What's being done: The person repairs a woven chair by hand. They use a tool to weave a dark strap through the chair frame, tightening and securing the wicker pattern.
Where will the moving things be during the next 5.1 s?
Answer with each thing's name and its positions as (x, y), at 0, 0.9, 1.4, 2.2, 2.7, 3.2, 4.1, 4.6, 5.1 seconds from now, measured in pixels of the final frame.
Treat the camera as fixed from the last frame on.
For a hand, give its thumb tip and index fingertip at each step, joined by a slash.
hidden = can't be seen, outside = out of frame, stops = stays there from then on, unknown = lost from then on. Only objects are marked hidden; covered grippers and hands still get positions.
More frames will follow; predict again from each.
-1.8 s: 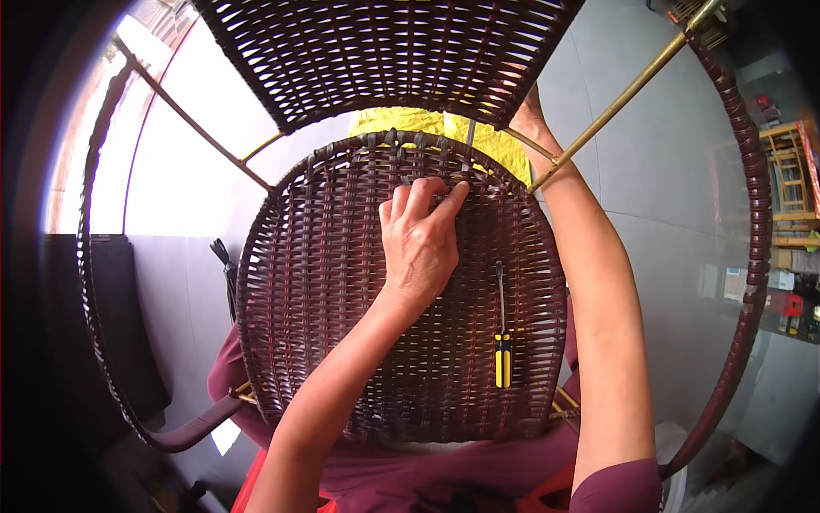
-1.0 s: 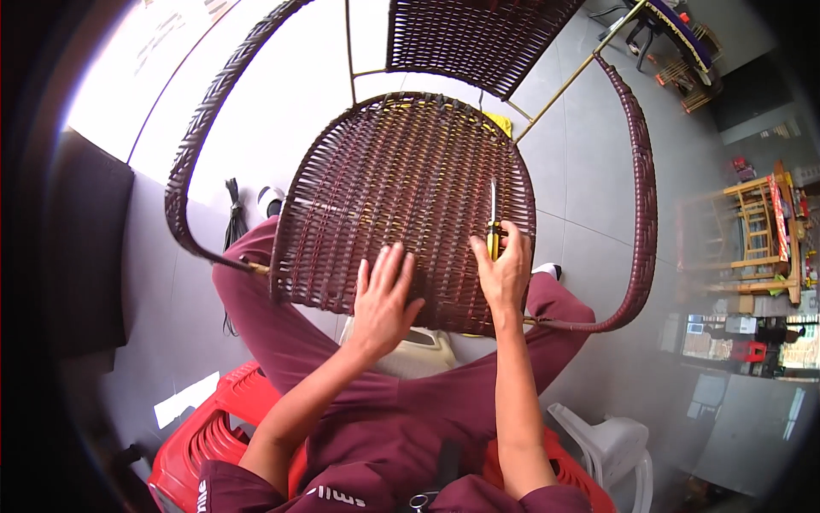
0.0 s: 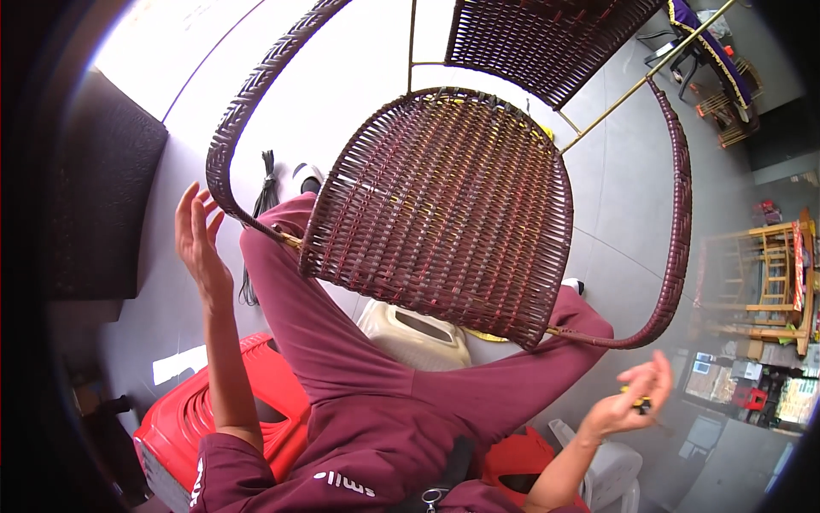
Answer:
dark brown woven armchair with gold frame: (442, 212) (348, 274) (348, 227) (297, 219) (299, 201) (379, 206) (435, 233) (470, 242) (403, 333)
yellow and black screwdriver: (637, 400) (698, 285) (688, 269) (685, 284) (685, 279) (693, 255) (583, 349) (581, 338) (591, 338)
left hand: (193, 203)/(196, 184) (212, 140)/(217, 150) (214, 121)/(214, 134) (189, 135)/(199, 133) (189, 116)/(196, 115) (219, 94)/(227, 103) (244, 218)/(264, 209) (257, 222)/(281, 225) (274, 275)/(282, 271)
right hand: (650, 373)/(657, 353) (679, 272)/(662, 279) (674, 241)/(668, 249) (645, 247)/(638, 253) (661, 238)/(650, 239) (680, 238)/(672, 233) (582, 349)/(596, 334) (582, 339)/(592, 330) (539, 366)/(549, 358)

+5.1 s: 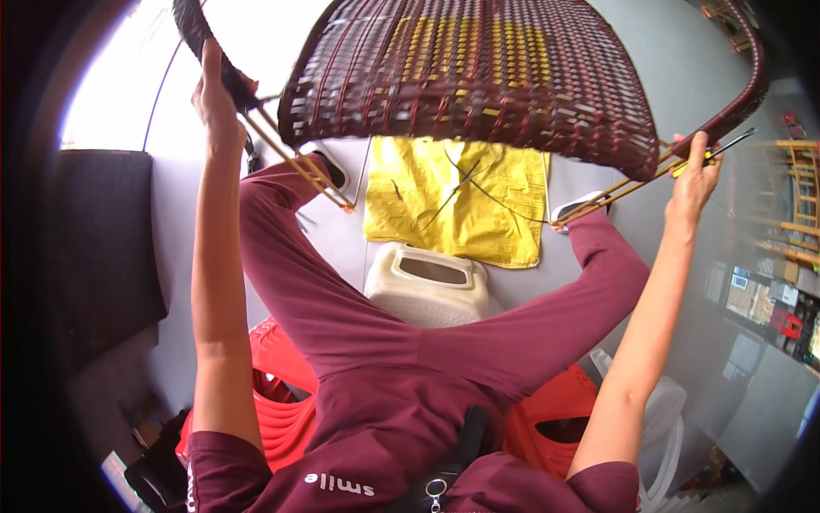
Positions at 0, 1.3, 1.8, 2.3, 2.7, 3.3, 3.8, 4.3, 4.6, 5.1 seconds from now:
dark brown woven armchair with gold frame: (468, 71) (442, 190) (447, 180) (482, 74) (487, 6) outside outside outside outside outside
yellow and black screwdriver: (705, 156) (680, 203) (682, 193) (712, 167) (727, 150) (724, 129) (737, 136) (735, 95) (727, 89) (737, 142)
left hand: (213, 47)/(232, 68) (227, 175)/(255, 174) (236, 154)/(266, 157) (208, 53)/(241, 74) (190, 26)/(218, 49) (185, 15)/(208, 35) (184, 7)/(210, 25) outside outside (202, 4)/(229, 21)
right hand: (701, 132)/(699, 133) (674, 184)/(678, 186) (676, 175)/(678, 177) (709, 142)/(707, 147) (720, 127)/(718, 130) (719, 105)/(718, 104) (728, 110)/(730, 110) (725, 74)/(728, 76) (716, 68)/(718, 69) (731, 121)/(729, 122)

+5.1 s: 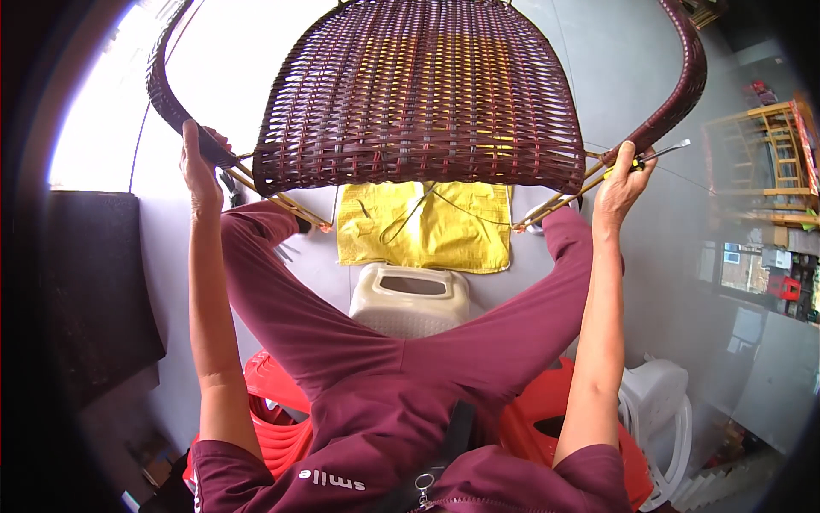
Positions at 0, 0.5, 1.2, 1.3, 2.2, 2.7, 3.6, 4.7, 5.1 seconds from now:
dark brown woven armchair with gold frame: (420, 96) (421, 113) (426, 138) (426, 138) (421, 99) (425, 99) (423, 91) (420, 75) (430, 77)
yellow and black screwdriver: (638, 163) (607, 171) (588, 144) (591, 145) (617, 220) (620, 230) (637, 199) (660, 100) (714, 187)
long dark weaving strap: (427, 196) (427, 196) hidden hidden (435, 329) (443, 287) (428, 195) (356, 185) (363, 157)
left hand: (189, 124)/(212, 129) (365, 226)/(362, 224) (413, 206)/(414, 205) (413, 206)/(414, 205) (350, 391)/(358, 391) (446, 333)/(446, 329) (366, 210)/(392, 201) (357, 85)/(375, 102) (370, 111)/(365, 111)
right hand: (629, 144)/(632, 143) (601, 153)/(604, 151) (586, 130)/(588, 127) (588, 131)/(591, 129) (603, 212)/(610, 205) (608, 226)/(618, 218) (626, 187)/(628, 187) (644, 85)/(652, 85) (703, 164)/(704, 164)

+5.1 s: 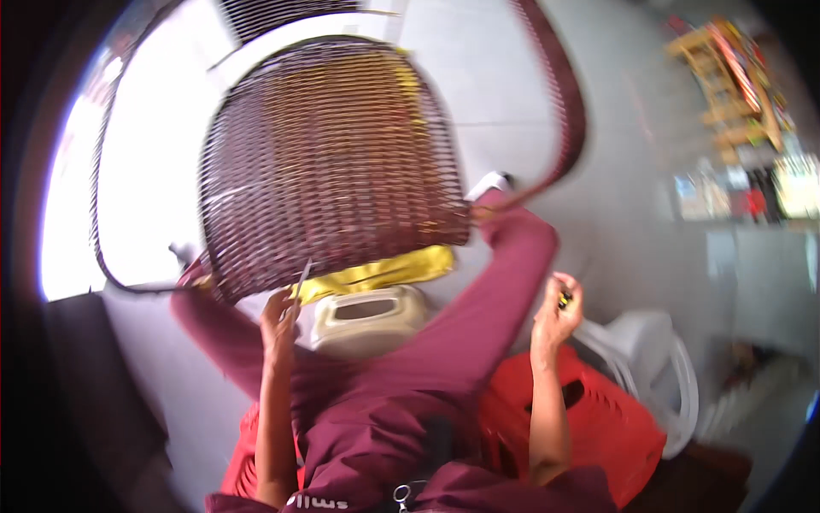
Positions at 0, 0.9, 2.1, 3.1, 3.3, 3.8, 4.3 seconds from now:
yellow and black screwdriver: (564, 299) (676, 430) hidden hidden hidden hidden hidden
long dark weaving strap: (300, 285) (387, 263) (359, 372) (407, 329) (392, 335) (418, 350) (433, 327)
left hand: (297, 306)/(291, 294) (369, 278)/(374, 275) (343, 342)/(347, 338) (347, 337)/(350, 356) (348, 339)/(347, 359) (370, 306)/(383, 285) (425, 347)/(440, 354)
right hand: (555, 279)/(559, 275) (675, 428)/(676, 432) (347, 389)/(338, 380) (589, 271)/(572, 263) (589, 257)/(583, 260) (560, 262)/(548, 261) (566, 257)/(542, 247)

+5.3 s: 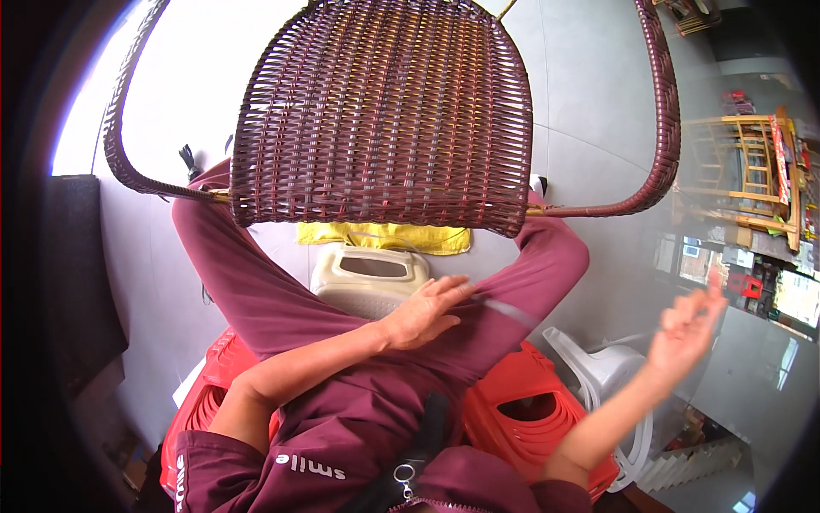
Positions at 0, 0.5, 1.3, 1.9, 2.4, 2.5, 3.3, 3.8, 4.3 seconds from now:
dark brown woven armchair with gold frame: (384, 115) (384, 115) (362, 131) (357, 139) (364, 143) (365, 145) (368, 131) (377, 135) (383, 118)
long dark weaving strap: (510, 312) (510, 318) (511, 328) (476, 328) (437, 297) (494, 331) (486, 290) (493, 269) (493, 239)
left hand: (456, 318)/(473, 290) (273, 248)/(282, 237) (150, 224)/(174, 207) (145, 228)/(170, 223) (171, 251)/(193, 246) (179, 264)/(199, 256) (186, 272)/(201, 247) (214, 304)/(226, 270) (177, 218)/(199, 201)

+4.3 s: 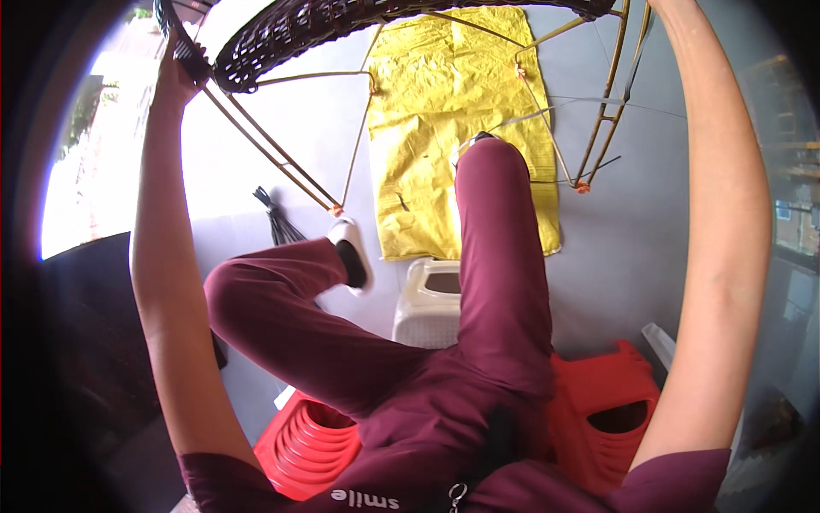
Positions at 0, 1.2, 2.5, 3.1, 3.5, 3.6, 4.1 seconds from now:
dark brown woven armchair with gold frame: (404, 15) outside (368, 2) (390, 21) (390, 17) (389, 16) (395, 29)
long dark weaving strap: (583, 100) (501, 25) (532, 73) (543, 92) (558, 99) (575, 107) (581, 108)
left hand: (172, 35)/(196, 45) (223, 32)/(227, 37) (218, 69)/(221, 74) (233, 92)/(226, 106) (227, 89)/(222, 102) (225, 91)/(221, 102) (228, 106)/(232, 103)
right hand: outside outside outside outside outside outside outside/(600, 0)

